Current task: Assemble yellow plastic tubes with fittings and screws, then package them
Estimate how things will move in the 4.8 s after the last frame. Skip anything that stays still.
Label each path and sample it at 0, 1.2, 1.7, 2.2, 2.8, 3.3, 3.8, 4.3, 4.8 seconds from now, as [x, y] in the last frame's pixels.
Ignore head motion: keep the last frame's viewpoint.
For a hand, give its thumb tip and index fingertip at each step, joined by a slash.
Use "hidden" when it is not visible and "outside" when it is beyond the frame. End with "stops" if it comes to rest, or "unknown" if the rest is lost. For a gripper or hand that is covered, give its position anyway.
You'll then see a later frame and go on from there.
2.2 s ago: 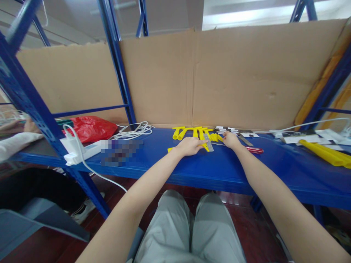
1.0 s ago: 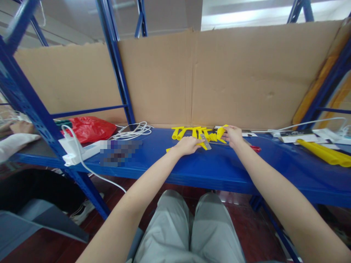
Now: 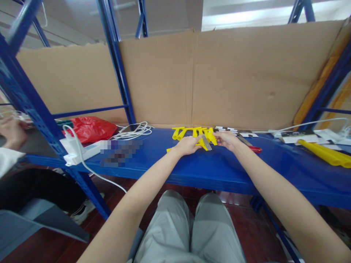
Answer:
yellow plastic scraper with tube handle: [192, 146] [192, 146] [192, 146] [193, 146] [192, 146] [188, 143] [185, 139] [192, 142] [193, 140]
small yellow plastic clamp plate: [212, 139] [205, 143] [205, 144] [206, 144] [206, 142] [205, 139] [201, 132] [212, 142] [213, 139]
left hand: [200, 146]/[202, 135] [200, 146]/[202, 133] [200, 146]/[203, 134] [201, 146]/[202, 141] [200, 144]/[202, 136] [197, 141]/[201, 135] [192, 134]/[199, 126] [201, 141]/[207, 137] [203, 137]/[208, 133]
right hand: [212, 134]/[213, 134] [204, 138]/[209, 141] [203, 140]/[209, 138] [205, 139]/[209, 136] [203, 140]/[207, 140] [203, 136]/[208, 138] [238, 140]/[236, 139] [212, 138]/[215, 141] [209, 134]/[214, 138]

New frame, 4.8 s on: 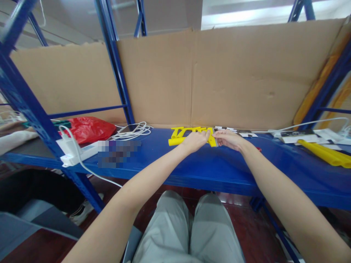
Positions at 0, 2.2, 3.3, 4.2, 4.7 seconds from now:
yellow plastic scraper with tube handle: [192, 140] [189, 154] [189, 154] [188, 153] [186, 152]
small yellow plastic clamp plate: [212, 140] [200, 139] [200, 138] [199, 137] [193, 134]
left hand: [202, 137]/[207, 133] [203, 145]/[202, 144] [203, 143]/[202, 143] [202, 142]/[202, 142] [197, 139]/[196, 138]
right hand: [208, 134]/[213, 138] [228, 137]/[229, 137] [205, 142]/[206, 142] [204, 141]/[206, 139] [225, 131]/[229, 132]

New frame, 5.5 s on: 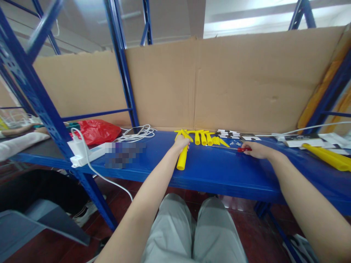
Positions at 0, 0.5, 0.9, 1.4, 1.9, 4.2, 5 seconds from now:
red-handled screwdriver: [243, 149] [242, 150] [237, 144] [236, 144] [236, 144] [228, 148] [228, 149]
left hand: [190, 141]/[191, 141] [190, 141]/[192, 141] [193, 142]/[195, 142] [194, 143]/[194, 143] [194, 143]/[194, 143] [188, 146]/[190, 147] [188, 146]/[189, 148]
right hand: [243, 152]/[242, 151] [238, 152]/[241, 152] [234, 146]/[235, 147] [234, 146]/[235, 146] [233, 146]/[234, 146] [225, 147]/[226, 145] [225, 149]/[227, 148]

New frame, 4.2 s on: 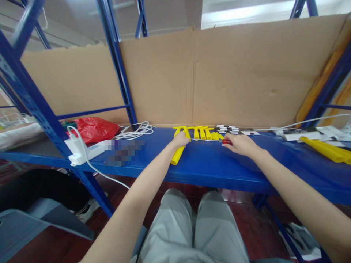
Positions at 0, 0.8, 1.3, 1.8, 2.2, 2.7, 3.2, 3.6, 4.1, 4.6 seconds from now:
right hand: [223, 142]/[225, 140] [223, 144]/[225, 143] [223, 145]/[226, 145] [223, 146]/[225, 145] [222, 145]/[224, 148] [222, 143]/[225, 145] stops

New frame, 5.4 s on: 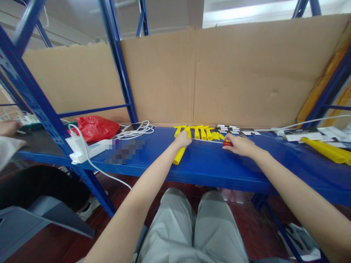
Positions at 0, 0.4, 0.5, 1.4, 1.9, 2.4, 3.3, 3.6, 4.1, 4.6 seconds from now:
yellow plastic scraper with tube handle: [182, 149] [182, 149] [182, 149] [182, 149] [182, 149] [182, 149] [183, 133] [188, 139] [191, 140] [192, 141]
small yellow plastic clamp plate: [189, 132] [189, 132] [189, 132] [189, 132] [189, 132] [189, 132] [194, 128] [202, 134] [206, 134] [208, 136]
red-handled screwdriver: [227, 143] [227, 143] [227, 143] [227, 144] [228, 143] [232, 144] [238, 144] stops
left hand: [188, 141]/[188, 139] [188, 140]/[188, 139] [188, 140]/[188, 139] [188, 140]/[188, 140] [189, 140]/[188, 139] [189, 141]/[189, 141] [189, 135]/[193, 126] [193, 140]/[203, 136] [195, 140]/[206, 137] [198, 141]/[208, 140]
right hand: [224, 145]/[225, 142] [224, 144]/[226, 144] [224, 143]/[225, 144] [223, 146]/[225, 147] [225, 144]/[227, 145] [230, 145]/[230, 147] [242, 143]/[237, 146] [239, 144]/[237, 147] [239, 142]/[236, 146] [233, 139]/[228, 141]

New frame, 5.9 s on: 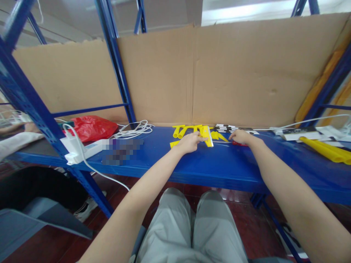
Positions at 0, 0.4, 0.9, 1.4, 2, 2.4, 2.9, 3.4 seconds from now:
right hand: [234, 138]/[227, 141] [233, 139]/[229, 142] [235, 140]/[234, 142] [234, 141]/[235, 144] [220, 134]/[218, 136] [209, 137]/[209, 138] stops

